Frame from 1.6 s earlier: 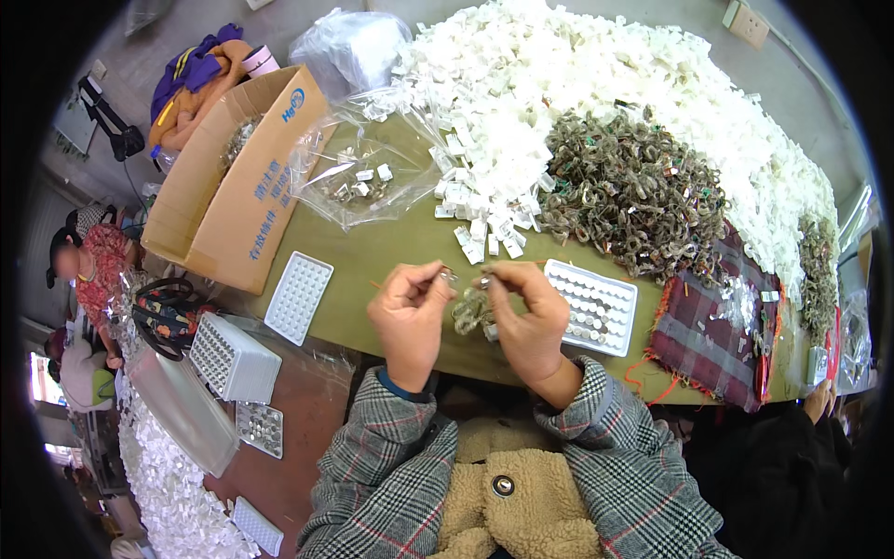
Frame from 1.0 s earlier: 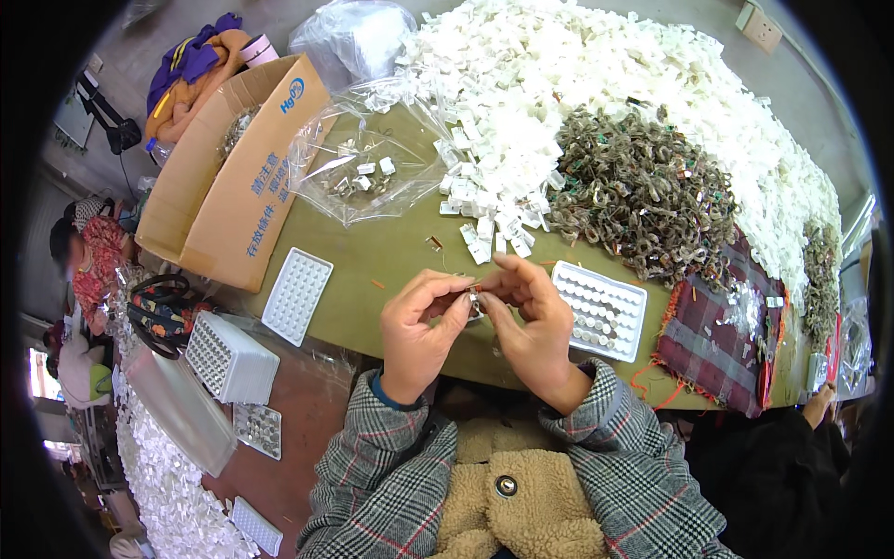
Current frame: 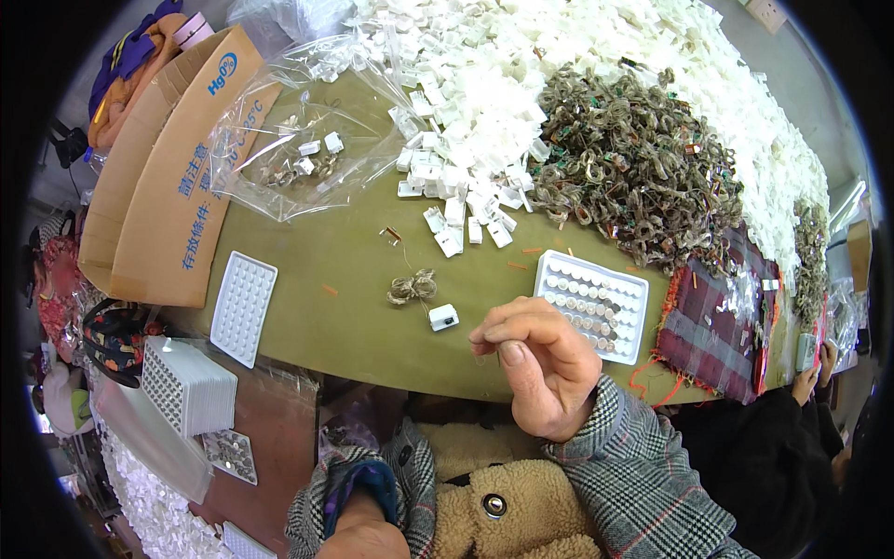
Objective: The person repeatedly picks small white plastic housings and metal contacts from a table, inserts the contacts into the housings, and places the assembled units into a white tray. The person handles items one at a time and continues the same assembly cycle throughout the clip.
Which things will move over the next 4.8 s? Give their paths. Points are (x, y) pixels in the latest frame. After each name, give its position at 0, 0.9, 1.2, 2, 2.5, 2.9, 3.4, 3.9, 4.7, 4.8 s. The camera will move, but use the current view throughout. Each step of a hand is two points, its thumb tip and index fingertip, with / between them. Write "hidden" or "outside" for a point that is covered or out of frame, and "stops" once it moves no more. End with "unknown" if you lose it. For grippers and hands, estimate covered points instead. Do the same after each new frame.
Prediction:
coiled wire light string with small circuit board: hidden (506, 358) (524, 400) (556, 436) (621, 391) (596, 383) (584, 391) (548, 387) (543, 393) hidden
white hinged plastic housing: hidden hidden hidden hidden hidden hidden (530, 313) (538, 358) (533, 368) (529, 363)
left hand: outside (495, 354)/(492, 346) (511, 380)/(514, 371) (536, 433)/(557, 407) (472, 215)/(478, 202) (426, 184)/(425, 166) (520, 333)/(530, 309) (525, 377)/(540, 364) (521, 384)/(531, 366) (518, 379)/(527, 361)
right hand: (498, 346)/(490, 332) (579, 336)/(563, 322) (532, 370)/(503, 372) (557, 408)/(536, 425) (631, 374)/(621, 364) (597, 373)/(594, 361) (590, 367)/(591, 356) (556, 384)/(560, 369) (549, 407)/(558, 387) (541, 411)/(554, 388)

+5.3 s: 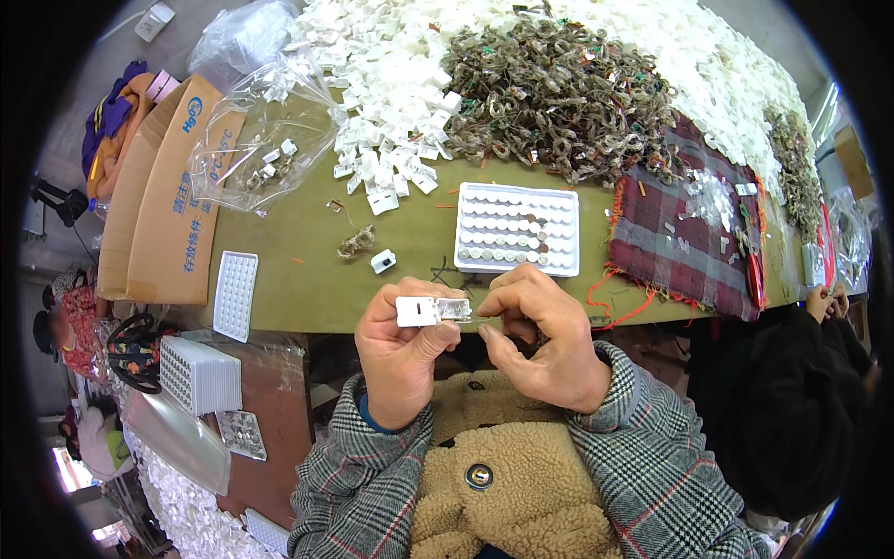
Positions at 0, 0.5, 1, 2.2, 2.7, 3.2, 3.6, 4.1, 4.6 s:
white hinged plastic housing: (433, 310) (445, 337) (457, 310) (509, 298) (514, 294) (510, 295) (498, 305) (502, 294) (505, 286)
left hand: (452, 324)/(434, 306) (470, 349)/(448, 321) (445, 321)/(467, 305) (504, 312)/(512, 300) (509, 308)/(520, 288) (496, 310)/(512, 294) (483, 321)/(501, 306) (500, 314)/(512, 307) (498, 304)/(512, 299)
right hand: (490, 337)/(487, 315) (486, 338)/(494, 328) (497, 345)/(489, 324) (558, 274)/(547, 249) (558, 270)/(545, 242) (533, 316)/(527, 292) (525, 320)/(515, 284) (522, 320)/(511, 292) (526, 316)/(520, 287)

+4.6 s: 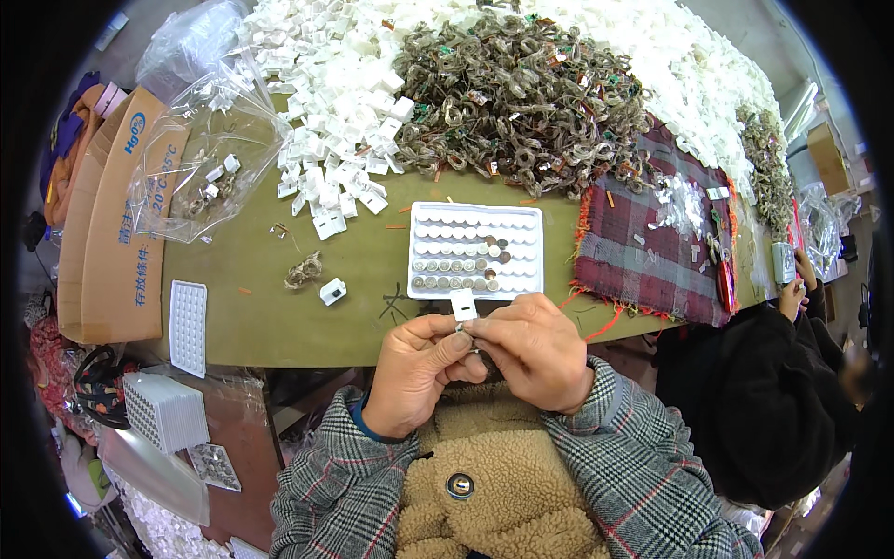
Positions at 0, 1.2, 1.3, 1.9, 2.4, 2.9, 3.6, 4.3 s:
white hinged plastic housing: (465, 313) (459, 315) (459, 316) (395, 321) (450, 378) (432, 382) (338, 385) (388, 399)
left hand: (458, 332)/(473, 324) (446, 334)/(463, 310) (446, 338)/(461, 315) (401, 344)/(415, 327) (430, 380)/(449, 377) (411, 373)/(435, 369) (321, 386)/(331, 370) (374, 399)/(384, 374)
right hand: (488, 344)/(481, 319) (482, 334)/(473, 314) (477, 335)/(468, 318) (447, 370)/(410, 349) (441, 373)/(447, 350) (445, 401)/(440, 383) (404, 369)/(389, 347) (418, 395)/(406, 386)

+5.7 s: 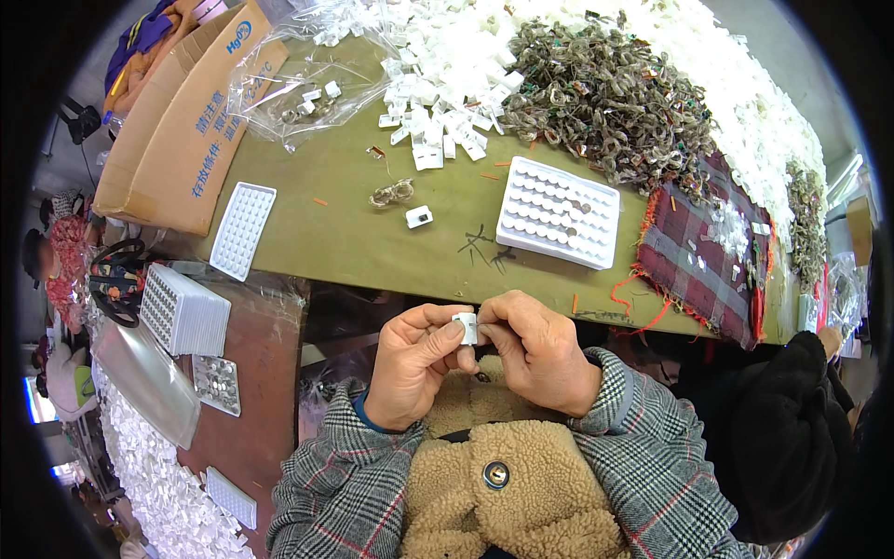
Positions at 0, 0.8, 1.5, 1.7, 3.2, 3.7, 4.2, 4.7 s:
coiled wire light string with small circuit board: (391, 194) (391, 194) (391, 194) (391, 194) hidden hidden (420, 236) (426, 243)
white hinged plastic housing: hidden hidden hidden hidden (386, 128) (403, 203) (395, 210) (401, 216)
left hand: (452, 326)/(467, 314) (365, 167)/(366, 152) (395, 173)/(396, 152) (410, 180)/(407, 163) (388, 131)/(387, 113) (377, 207)/(385, 187) (400, 227)/(404, 208) (406, 229)/(411, 213)
right hand: (487, 333)/(486, 321) (472, 326)/(468, 313) (451, 184)/(436, 144) (437, 171)/(428, 153) (404, 232)/(393, 222) (409, 233)/(405, 221) (424, 224)/(423, 222) (426, 225)/(425, 228)

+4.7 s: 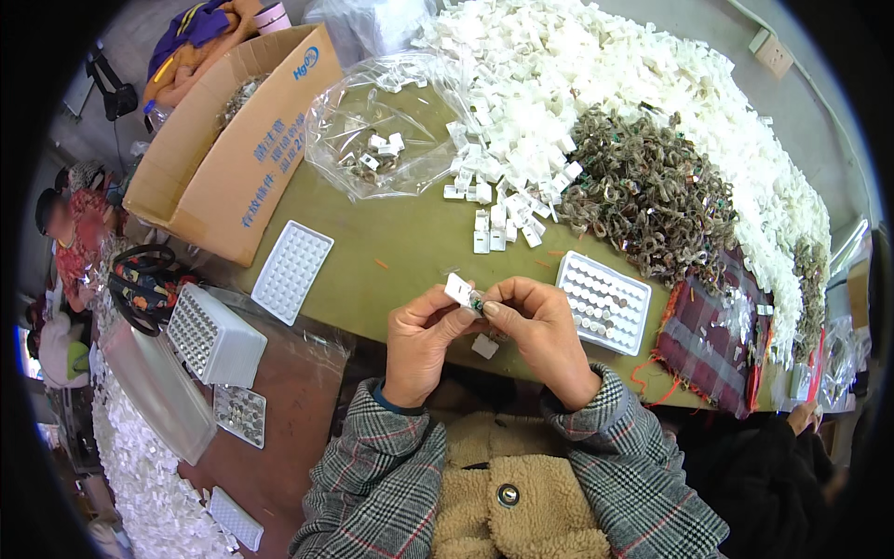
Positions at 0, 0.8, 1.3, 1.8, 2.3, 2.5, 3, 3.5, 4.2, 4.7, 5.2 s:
coiled wire light string with small circuit board: (487, 324) hidden hidden hidden hidden hidden hidden (517, 303) (525, 296) hidden hidden
white hinged plastic housing: (464, 293) (443, 292) (434, 305) (432, 302) (436, 307) (438, 294) (477, 294) (474, 277) (485, 276) (509, 293) (499, 293)
left hand: (468, 307)/(472, 291) (447, 307)/(452, 295) (450, 312)/(439, 300) (443, 307)/(437, 298) (448, 312)/(443, 301) (432, 301)/(448, 284) (469, 320)/(478, 298) (465, 291)/(480, 275) (476, 287)/(490, 271) (493, 305)/(510, 293) (480, 305)/(498, 294)
right hand: (487, 306)/(484, 307) (480, 322)/(461, 299) (477, 318)/(479, 307) (478, 322)/(482, 313) (474, 323)/(481, 311) (478, 318)/(480, 305) (493, 326)/(494, 315) (627, 317)/(630, 309) (619, 317)/(613, 296) (537, 325)/(537, 311) (516, 313)/(509, 284)

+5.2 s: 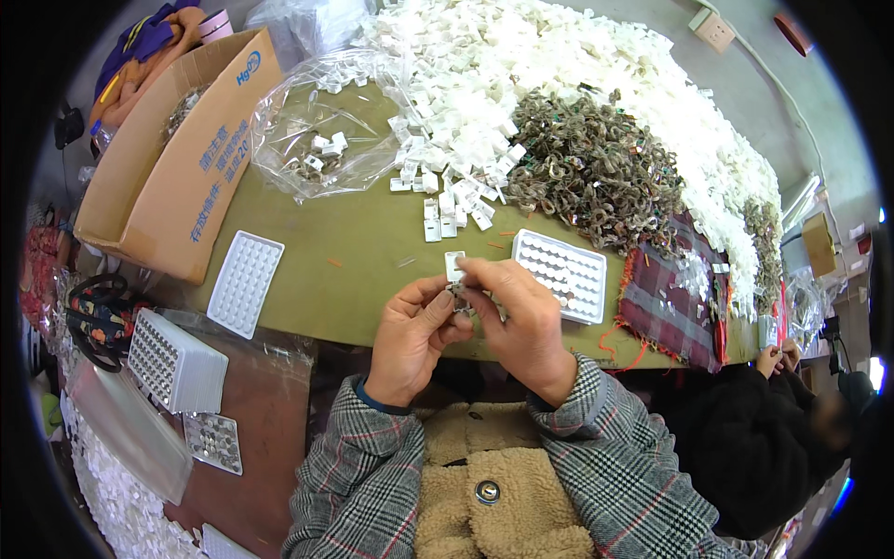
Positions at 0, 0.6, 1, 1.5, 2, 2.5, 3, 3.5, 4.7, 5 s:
coiled wire light string with small circuit board: hidden (466, 290) (478, 287) hidden hidden hidden hidden hidden (416, 273) (451, 275)
white hinged plastic housing: (457, 277) (427, 272) (437, 268) (457, 266) (429, 256) (449, 263) (447, 282) (440, 281) (380, 256) (419, 263)
left hand: (439, 292)/(455, 279) (425, 283)/(430, 277) (433, 277)/(439, 272) (445, 284)/(456, 273) (426, 274)/(437, 263) (441, 279)/(452, 274) (419, 278)/(442, 271) (418, 271)/(438, 275) (360, 244)/(381, 245) (400, 259)/(414, 247)
right hand: (476, 295)/(466, 265) (587, 265)/(588, 239) (575, 260)/(572, 242) (472, 276)/(470, 258) (452, 299)/(438, 267) (447, 265)/(445, 256) (456, 298)/(451, 268) (456, 308)/(454, 277) (652, 297)/(651, 293) (659, 296)/(661, 291)

